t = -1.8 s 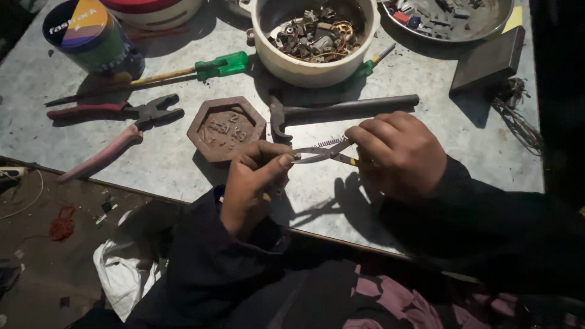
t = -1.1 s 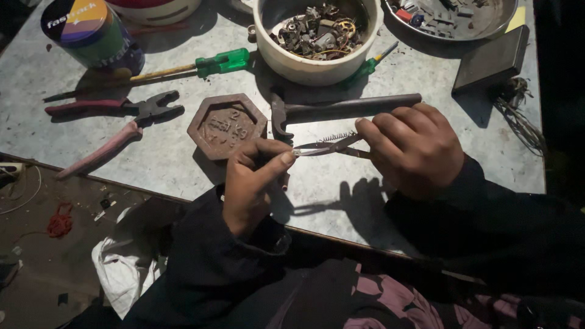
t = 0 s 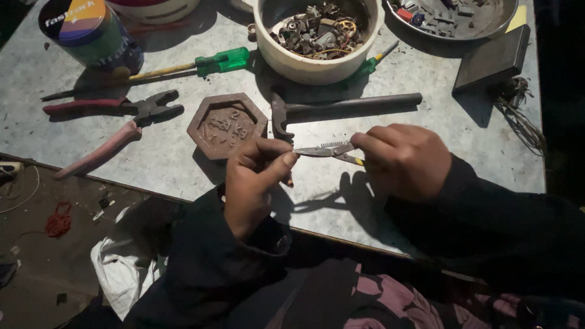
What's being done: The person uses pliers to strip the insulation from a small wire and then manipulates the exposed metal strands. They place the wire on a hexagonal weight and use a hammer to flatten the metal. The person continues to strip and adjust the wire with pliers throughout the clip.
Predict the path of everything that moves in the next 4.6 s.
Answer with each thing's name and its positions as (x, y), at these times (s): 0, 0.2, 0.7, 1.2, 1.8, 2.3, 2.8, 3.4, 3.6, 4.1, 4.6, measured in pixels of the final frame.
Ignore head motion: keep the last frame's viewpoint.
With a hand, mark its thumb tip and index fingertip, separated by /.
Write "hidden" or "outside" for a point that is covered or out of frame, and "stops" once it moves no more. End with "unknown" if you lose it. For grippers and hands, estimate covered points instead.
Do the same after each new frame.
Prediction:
left hand: (292, 156)/(292, 153) (289, 156)/(289, 151) (293, 159)/(293, 154) (292, 162)/(292, 155) (291, 160)/(290, 153) (293, 162)/(290, 154) (296, 164)/(289, 157) (290, 157)/(291, 148) (293, 161)/(295, 151) (290, 161)/(285, 151) (298, 168)/(294, 154)
right hand: (371, 164)/(358, 139) (368, 169)/(354, 141) (375, 150)/(363, 129) (374, 150)/(364, 129) (374, 166)/(358, 143) (373, 163)/(360, 131) (373, 152)/(362, 135) (375, 162)/(363, 126) (369, 166)/(358, 132) (369, 174)/(354, 135) (368, 167)/(353, 137)

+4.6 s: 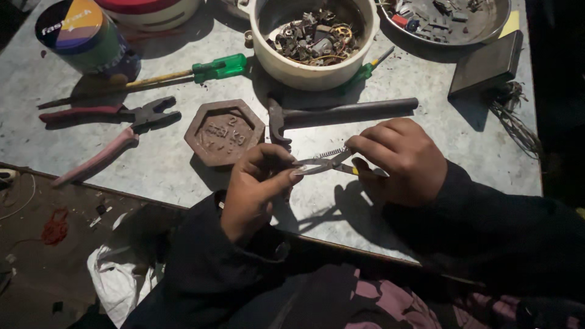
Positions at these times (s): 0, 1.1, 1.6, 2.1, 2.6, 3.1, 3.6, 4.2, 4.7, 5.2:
left hand: (296, 174)/(291, 161) (295, 172)/(291, 157) (294, 173)/(290, 159) (289, 167)/(284, 154) (297, 170)/(301, 164) (296, 169)/(301, 165) (299, 175)/(305, 164) (302, 175)/(309, 167) (304, 175)/(310, 170) (300, 174)/(306, 165)
right hand: (365, 173)/(350, 143) (365, 171)/(353, 150) (362, 190)/(344, 160) (362, 171)/(352, 141) (358, 155)/(355, 139) (360, 160)/(355, 139) (362, 164)/(353, 147) (356, 180)/(347, 144) (360, 169)/(354, 149) (356, 181)/(349, 145)

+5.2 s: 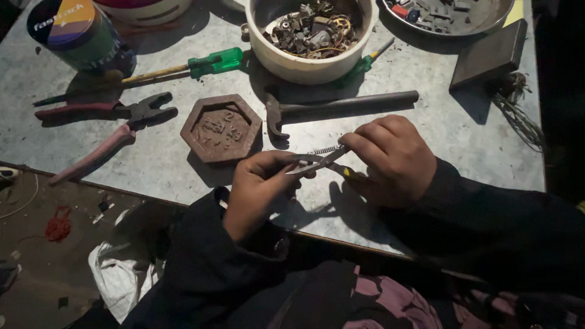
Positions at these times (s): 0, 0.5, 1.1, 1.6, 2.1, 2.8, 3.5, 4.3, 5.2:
right hand: (354, 176)/(347, 139) (353, 174)/(346, 139) (347, 174)/(346, 140) (356, 169)/(346, 141) (356, 171)/(347, 144) (358, 178)/(346, 136) (361, 162)/(352, 144) (353, 185)/(341, 160) (353, 175)/(348, 141)

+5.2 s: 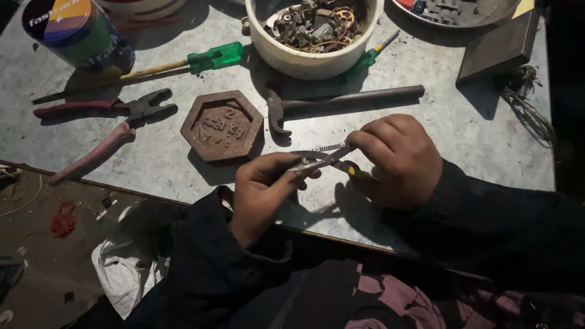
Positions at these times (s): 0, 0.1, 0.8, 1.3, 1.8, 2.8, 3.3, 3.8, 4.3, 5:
left hand: (299, 171)/(305, 159) (298, 172)/(305, 159) (301, 169)/(308, 159) (301, 169)/(306, 154) (300, 167)/(306, 162) (293, 161)/(296, 148) (292, 169)/(295, 155) (297, 165)/(286, 146) (299, 164)/(285, 146) (297, 163)/(294, 146)
right hand: (358, 174)/(352, 138) (357, 174)/(351, 137) (358, 171)/(355, 146) (354, 186)/(350, 148) (360, 186)/(352, 141) (360, 175)/(355, 133) (359, 182)/(352, 140) (362, 175)/(354, 139) (364, 170)/(355, 137) (363, 178)/(353, 144)

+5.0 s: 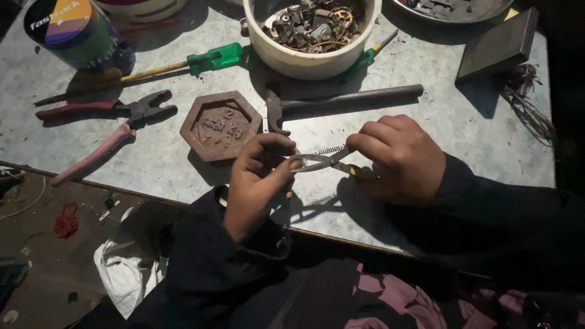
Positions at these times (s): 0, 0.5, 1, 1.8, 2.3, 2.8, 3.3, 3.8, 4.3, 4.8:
small metal wire piece: (299, 160) (299, 158) (300, 157) (306, 165) (308, 170) (309, 170) (308, 168) (308, 166) (310, 169) (302, 168)
left hand: (295, 163)/(292, 146) (296, 163)/(299, 147) (293, 158)/(299, 149) (297, 164)/(303, 158) (298, 168)/(306, 162) stops
right hand: (361, 178)/(351, 144) (363, 163)/(362, 146) (355, 168)/(353, 138) (355, 179)/(352, 140) (356, 180)/(352, 142) (357, 181)/(350, 142) (356, 172)/(355, 148) stops

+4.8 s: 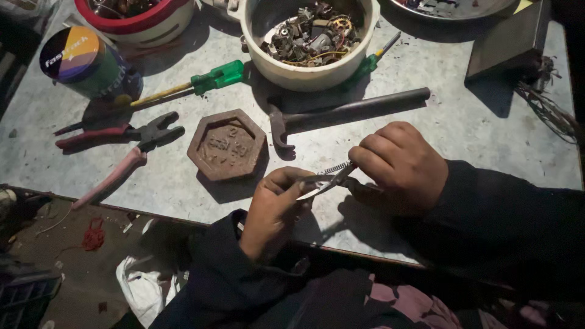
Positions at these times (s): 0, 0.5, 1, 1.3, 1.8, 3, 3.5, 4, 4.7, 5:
small metal wire piece: (306, 185) (308, 186) (311, 185) (316, 189) (316, 184) (314, 184) (320, 188) (315, 191) (318, 182) (319, 182)
left hand: (306, 182)/(313, 179) (305, 184)/(313, 180) (301, 186)/(311, 187) (306, 187)/(314, 188) (306, 183)/(314, 181) (308, 187)/(313, 184) (309, 191)/(317, 191) (308, 193)/(316, 194) (310, 188)/(320, 178) (313, 189)/(322, 179)
right hand: (361, 190)/(352, 154) (359, 179)/(361, 160) (360, 200)/(356, 170) (360, 195)/(358, 161) (361, 192)/(360, 157) (368, 182)/(367, 157) (361, 190)/(362, 161) (365, 185)/(367, 163) (367, 182)/(365, 158) (373, 177)/(366, 152)

